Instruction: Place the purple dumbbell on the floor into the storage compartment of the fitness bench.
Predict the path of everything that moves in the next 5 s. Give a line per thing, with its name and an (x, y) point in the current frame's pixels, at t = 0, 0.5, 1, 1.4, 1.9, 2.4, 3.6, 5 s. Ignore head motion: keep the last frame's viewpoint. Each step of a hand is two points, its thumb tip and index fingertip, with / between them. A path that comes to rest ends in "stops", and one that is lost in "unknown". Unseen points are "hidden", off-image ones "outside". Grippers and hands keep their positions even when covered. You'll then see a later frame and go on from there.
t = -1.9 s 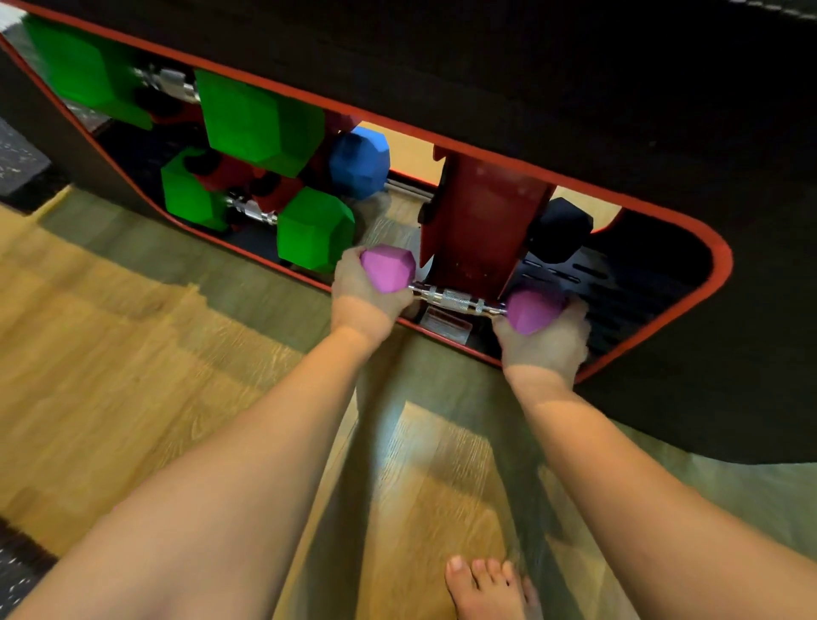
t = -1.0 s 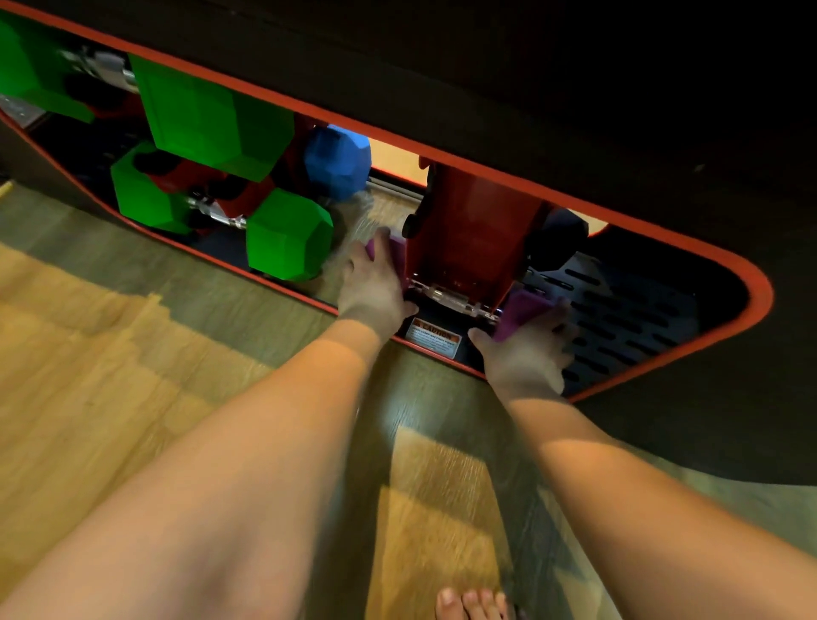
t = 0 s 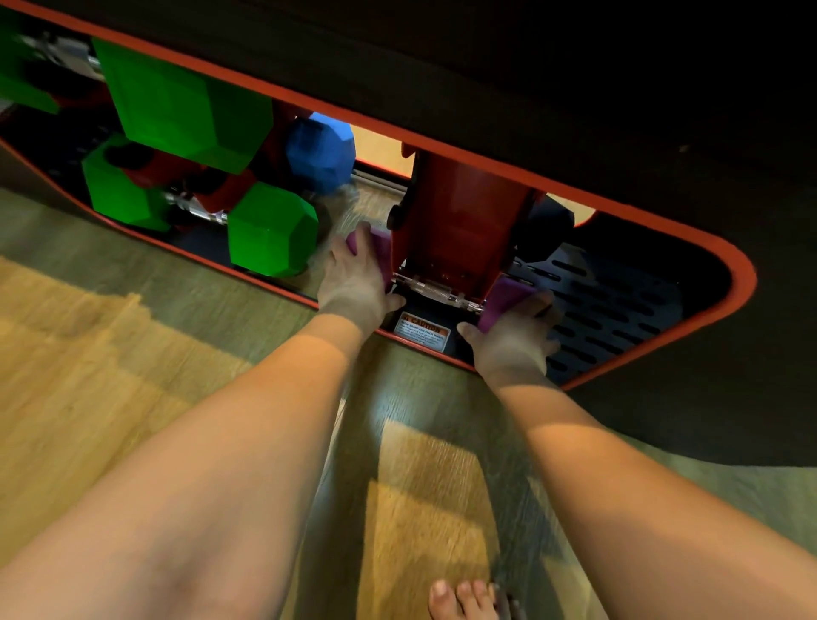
purple hex dumbbell: (439, 294) (433, 298) (216, 400) stops
left hand: (400, 301)/(362, 227) (405, 313)/(349, 224) (409, 391)/(395, 366) (364, 453)/(351, 422) (313, 485)/(301, 448) (212, 528)/(218, 505) outside outside
right hand: (462, 321)/(554, 290) (463, 323)/(557, 288) (450, 546)/(437, 512) (454, 487)/(475, 444) (399, 486)/(429, 446) (274, 530)/(299, 472) (76, 619)/(64, 571) outside/(189, 582)

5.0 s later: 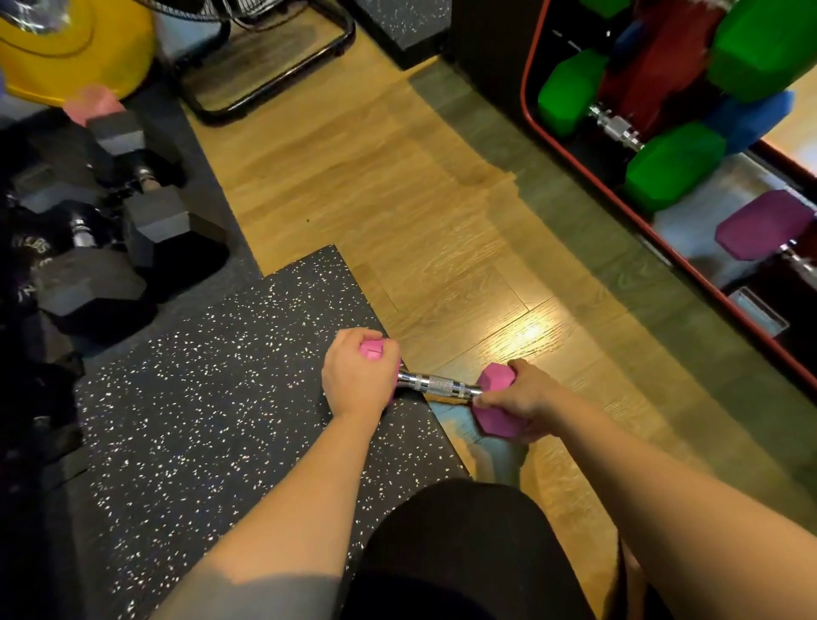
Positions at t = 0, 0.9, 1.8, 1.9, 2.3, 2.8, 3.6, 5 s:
purple hex dumbbell: (438, 385) (439, 386) (438, 383) (437, 383) (439, 387) (487, 401) outside outside
left hand: (389, 342)/(386, 338) (384, 340)/(382, 336) (382, 339)/(383, 334) (380, 340)/(382, 334) (406, 344)/(364, 330) (461, 408)/(424, 357) outside outside
right hand: (471, 404)/(505, 369) (480, 393)/(518, 374) (480, 387)/(516, 373) (479, 388)/(515, 374) (482, 396)/(517, 377) (540, 429)/(574, 404) outside outside

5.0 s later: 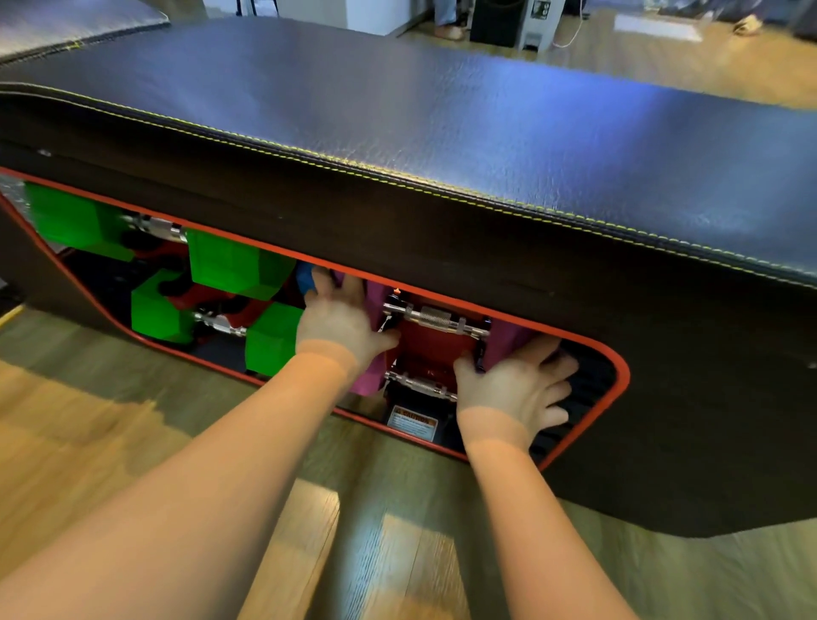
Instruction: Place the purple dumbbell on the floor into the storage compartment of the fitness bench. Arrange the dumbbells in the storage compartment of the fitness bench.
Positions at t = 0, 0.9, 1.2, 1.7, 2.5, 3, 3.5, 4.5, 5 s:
purple hex dumbbell: (435, 317) (448, 316) (447, 317) (444, 316) (399, 368) stops
left hand: (399, 332)/(352, 275) (399, 323)/(356, 268) (399, 323)/(353, 259) (398, 339)/(345, 258) unknown

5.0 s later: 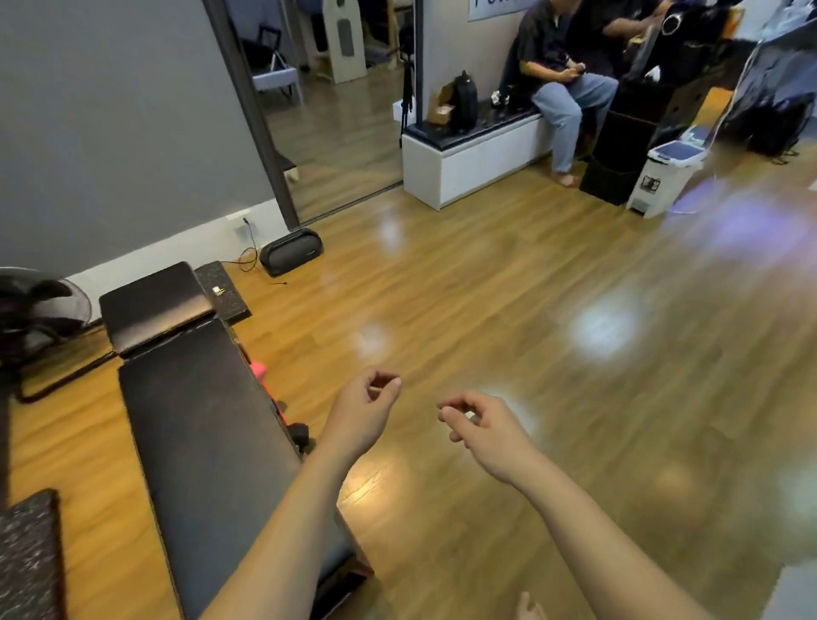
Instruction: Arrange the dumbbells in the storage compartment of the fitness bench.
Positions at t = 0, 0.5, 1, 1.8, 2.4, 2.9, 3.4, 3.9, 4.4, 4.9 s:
small pink hex dumbbell: (258, 371) (258, 371) (258, 371) (258, 371) (258, 371) (258, 371) (235, 368) (232, 364) (226, 371) (224, 375)
left hand: (400, 378)/(402, 380) (419, 313)/(420, 315) (355, 235)/(356, 237) (296, 205)/(294, 211) (241, 286)/(240, 284) (253, 353)/(253, 352) (254, 361)/(248, 379) (250, 363)/(241, 377) (234, 373)/(250, 382) (235, 375)/(252, 382)
right hand: (443, 410)/(438, 410) (469, 307)/(463, 310) (387, 220)/(383, 221) (297, 185)/(296, 189) (237, 268)/(239, 272) (242, 339)/(244, 342) (237, 360)/(242, 361) (230, 362)/(237, 362) (231, 353)/(226, 341) (227, 361)/(213, 347)

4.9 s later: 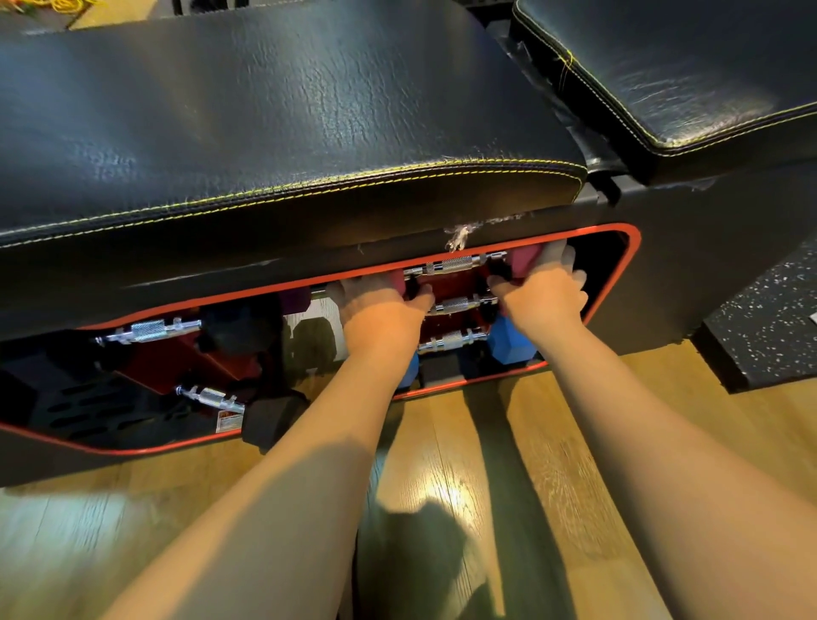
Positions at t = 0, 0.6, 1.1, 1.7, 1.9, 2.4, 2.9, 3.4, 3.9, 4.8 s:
left hand: (428, 283)/(404, 327) (429, 283)/(403, 327) (428, 283)/(401, 331) (427, 286)/(406, 326) (427, 287)/(406, 327) (431, 298)/(368, 317) (434, 330)/(393, 351) (426, 327)/(378, 339) (433, 319)/(379, 342) (425, 293)/(379, 315)
right hand: (493, 274)/(556, 245) (492, 274)/(545, 258) (493, 274)/(552, 253) (494, 277)/(552, 234) (494, 276)/(551, 235) (485, 300)/(568, 252) (487, 313)/(543, 277) (489, 312)/(540, 275) (483, 313)/(537, 284) (497, 278)/(554, 244)

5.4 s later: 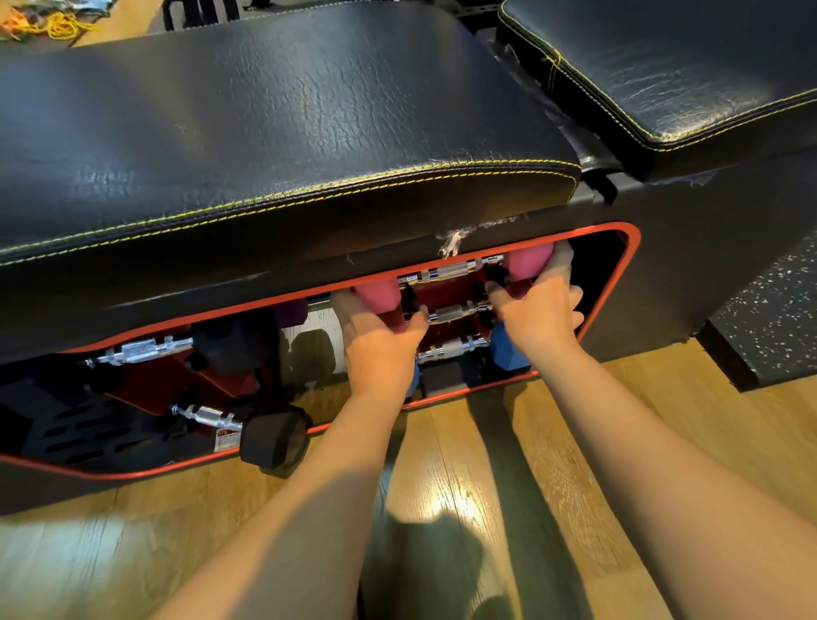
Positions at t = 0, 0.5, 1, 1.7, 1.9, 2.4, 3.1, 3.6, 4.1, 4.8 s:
small pink hex dumbbell: (451, 271) (472, 265) stops
small black hex dumbbell: (208, 417) (208, 417) (209, 418) (198, 416) (203, 409) (209, 402) (210, 402) (210, 402) (193, 408) (193, 408)
left hand: (413, 307)/(382, 330) (353, 378)/(320, 363) (234, 426)/(256, 451) (263, 402)/(248, 426) (272, 392)/(250, 407) (187, 417)/(75, 426) (197, 419)/(120, 408) (196, 416)/(115, 407) (184, 393)/(91, 407) (114, 367)/outside
right hand: (491, 280)/(555, 259) (446, 358)/(499, 338) (265, 437)/(298, 423) (244, 418)/(291, 404) (271, 401)/(290, 391) (239, 415)/(283, 362) (244, 413)/(290, 362) (247, 413)/(290, 361) (225, 400)/(306, 360) (176, 355)/(266, 332)

